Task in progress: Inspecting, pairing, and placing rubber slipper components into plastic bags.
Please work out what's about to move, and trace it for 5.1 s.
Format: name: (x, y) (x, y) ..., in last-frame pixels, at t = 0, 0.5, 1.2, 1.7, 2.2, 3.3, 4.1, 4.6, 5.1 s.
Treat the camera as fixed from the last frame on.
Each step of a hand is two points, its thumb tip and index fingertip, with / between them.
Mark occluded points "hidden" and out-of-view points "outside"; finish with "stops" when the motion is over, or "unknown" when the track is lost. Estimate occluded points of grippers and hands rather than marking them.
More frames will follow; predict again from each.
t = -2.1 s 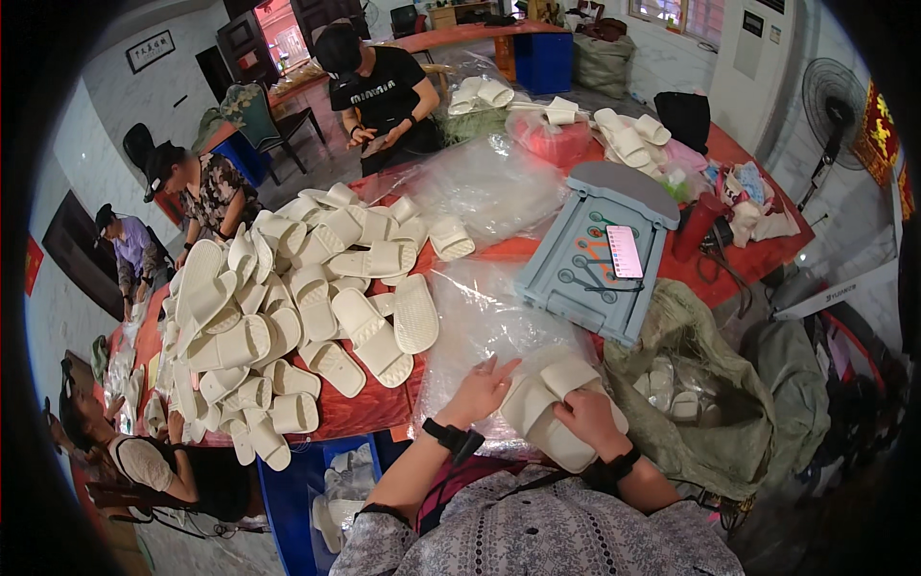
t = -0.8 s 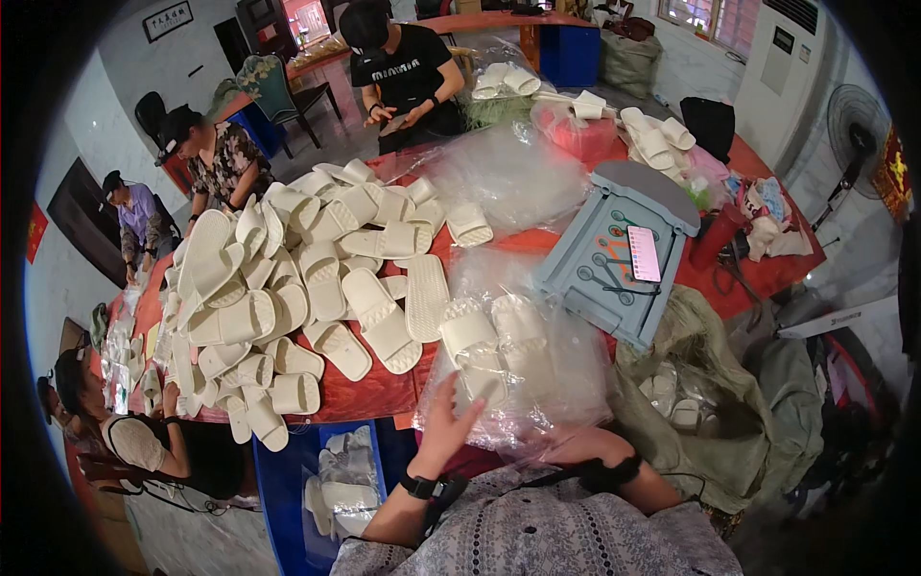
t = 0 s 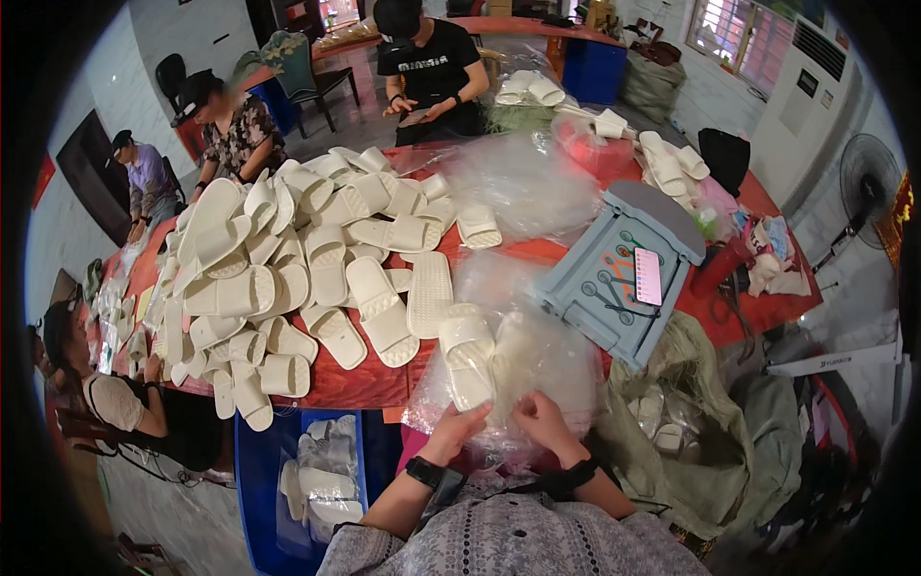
pair of cream slippers: (492, 357) (385, 388) (305, 470) (317, 490) stops
clear plastic bag: (497, 377) (394, 396) (312, 484) stops
left hand: (486, 405)/(485, 397) (375, 440)/(367, 420) (294, 459)/(275, 460) (409, 361)/(371, 321) (412, 380)/(384, 338) (429, 386)/(398, 346) (426, 385)/(395, 346) (402, 340)/(393, 297) (411, 325)/(406, 289)
right hand: (512, 411)/(522, 400) (526, 395)/(531, 384) (526, 403)/(533, 379) (524, 409)/(534, 384) (627, 468)/(630, 467) (568, 490)/(587, 477) (575, 488)/(585, 477) (540, 415)/(542, 411) (522, 400)/(526, 381)

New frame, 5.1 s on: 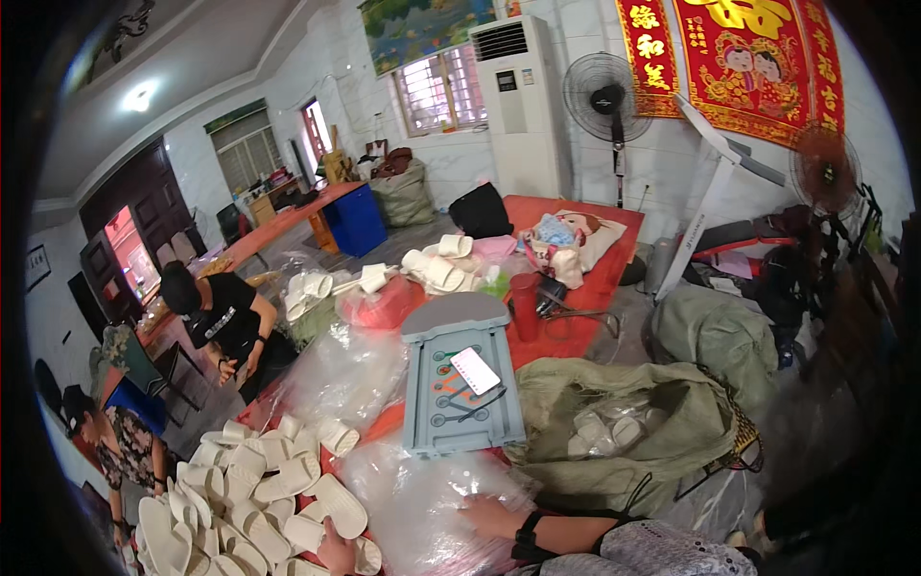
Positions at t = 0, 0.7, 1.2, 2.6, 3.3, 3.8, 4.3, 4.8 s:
cream rubber slipper: (324, 541) (290, 500) (391, 501) (402, 523) (431, 521) (440, 501) (443, 504) (455, 495)
cream rubber slipper: (340, 505) (338, 553) (431, 534) (414, 506) (387, 548) (410, 540) (415, 531) (415, 520)
left hand: (352, 537)/(326, 515) (286, 540)/(298, 528) (386, 538)/(401, 522) (428, 537)/(394, 531) (394, 574)/(381, 563) (434, 546)/(440, 542) (456, 573)/(464, 574) (449, 559)/(414, 544)
right hand: (473, 524)/(463, 511) (479, 533)/(464, 508) (452, 551)/(427, 511) (437, 506)/(431, 481) (438, 512)/(432, 488) (454, 487)/(447, 467) (456, 490)/(448, 471) (468, 479)/(460, 462)

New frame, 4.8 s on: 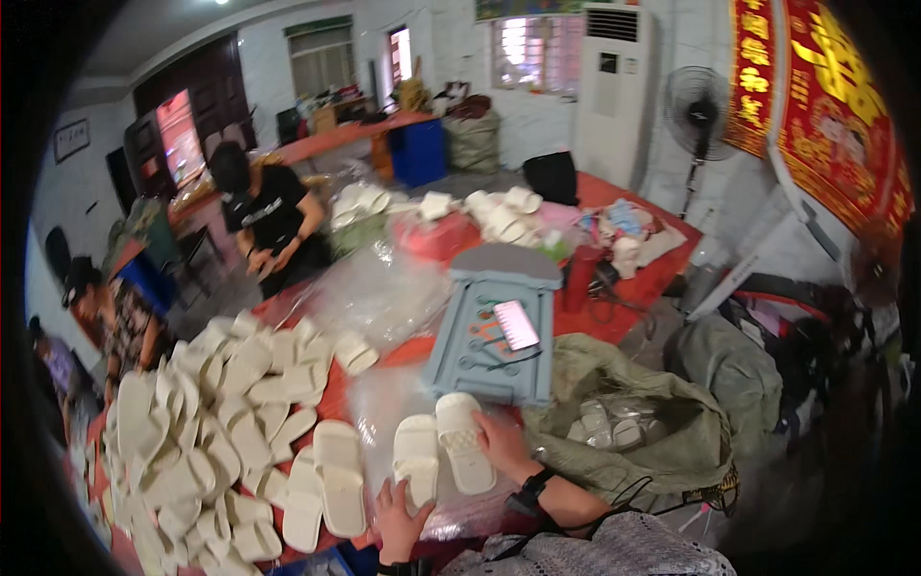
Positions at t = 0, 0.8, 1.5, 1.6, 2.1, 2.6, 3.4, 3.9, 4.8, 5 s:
cream rubber slipper: (465, 442) (444, 441) (446, 438) (444, 439) (447, 444) stops
left hand: (433, 506)/(403, 482) (442, 494)/(402, 477) (438, 495)/(401, 476) (438, 495)/(400, 477) (442, 495)/(404, 481) stops
right hand: (481, 430)/(478, 411) (456, 446)/(453, 416) (457, 445)/(453, 415) (457, 446)/(453, 416) (459, 450)/(456, 419) stops

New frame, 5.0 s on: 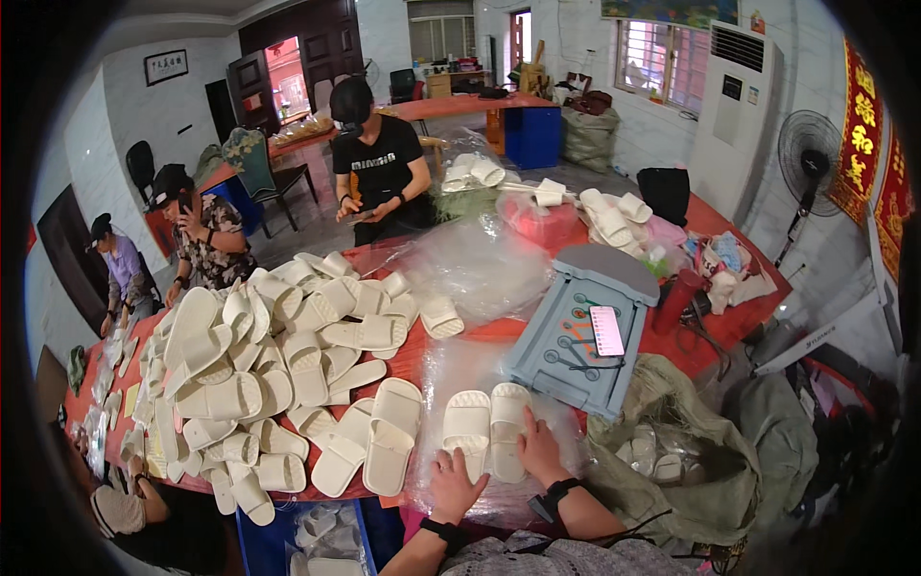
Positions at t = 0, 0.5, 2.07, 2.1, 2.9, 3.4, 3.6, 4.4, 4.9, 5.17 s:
cream rubber slipper: (509, 431) (511, 432) (558, 453) (556, 453) (551, 455) (538, 412) (527, 411) (521, 401) stops
cream rubber slipper: (465, 433) (466, 433) (546, 467) (544, 467) (540, 470) (497, 442) (482, 433) (467, 416) stops
Lotso tote bag with pink handles: (722, 279) (722, 279) (722, 279) (722, 279) (722, 279) (722, 279) (722, 279) (723, 267) (718, 282) (731, 299)
blue patterned cloth: (727, 252) (727, 252) (727, 252) (727, 252) (727, 252) (727, 252) (727, 252) (727, 252) (733, 264) (753, 281)
left hand: (487, 478)/(457, 451) (486, 478)/(458, 450) (465, 447)/(441, 430) (467, 446)/(442, 430) (469, 461)/(445, 432) (482, 489)/(472, 453) (480, 490)/(469, 454) (477, 479)/(469, 451) (469, 467)/(463, 436) (470, 465)/(466, 432)
right hand: (520, 438)/(528, 407) (519, 439)/(530, 408) (563, 446)/(557, 441) (564, 446)/(558, 442) (560, 455)/(554, 450) (521, 433)/(523, 422) (503, 436)/(505, 427) (722, 286)/(734, 270) (733, 294)/(734, 298) (748, 296)/(750, 301)

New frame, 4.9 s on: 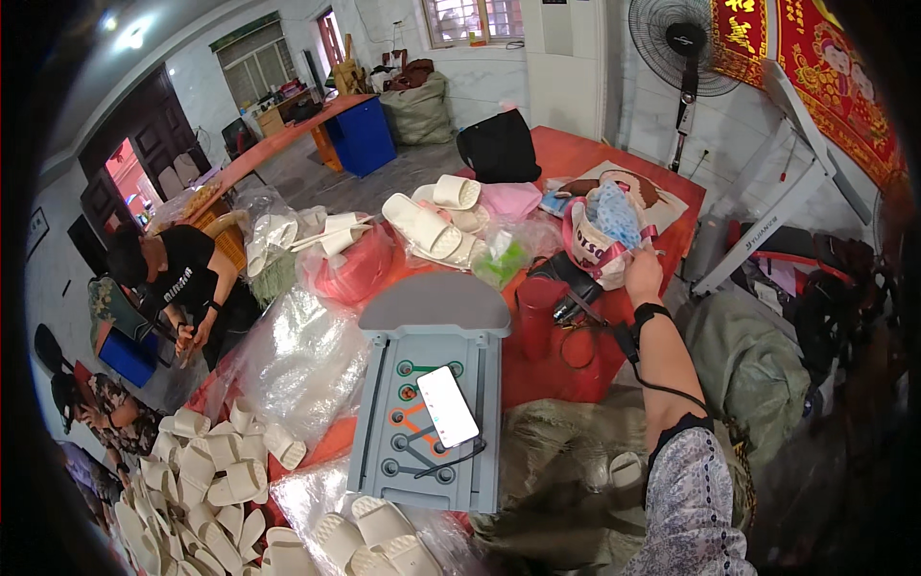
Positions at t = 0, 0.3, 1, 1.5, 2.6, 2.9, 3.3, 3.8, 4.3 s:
Lotso tote bag with pink handles: (602, 245) (627, 264) (576, 511) outside outside outside outside outside outside
blue patterned cloth: (614, 213) (653, 228) (579, 437) (378, 573) outside outside outside outside outside
left hand: (396, 567)/(372, 543) (398, 562)/(375, 536) outside/(371, 564) outside outside/(356, 562) outside/(357, 562) outside/(362, 565) outside outside/(441, 566)
right hand: (628, 255)/(632, 258) (652, 254)/(656, 257) (655, 459)/(658, 462) outside outside/(418, 575) outside outside outside (463, 546)/(456, 533)

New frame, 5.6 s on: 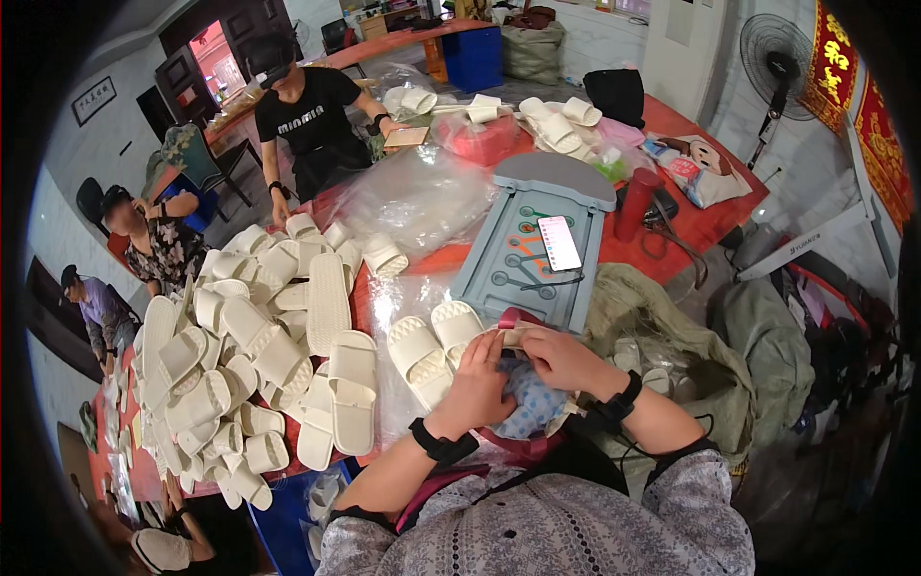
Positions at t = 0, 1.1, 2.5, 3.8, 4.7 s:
Lotso tote bag with pink handles: (524, 392) (518, 393) (502, 403) (500, 402) (507, 399)
blue patterned cloth: (530, 399) (515, 398) (493, 412) (496, 411) (503, 411)
left hand: (508, 396)/(501, 379) (488, 367)/(493, 358) (501, 377)/(492, 348) (480, 372)/(488, 354) (482, 379)/(490, 359)
right hand: (536, 361)/(530, 355) (551, 373)/(543, 363) (500, 361)/(510, 359) (518, 370)/(516, 367) (556, 350)/(556, 338)

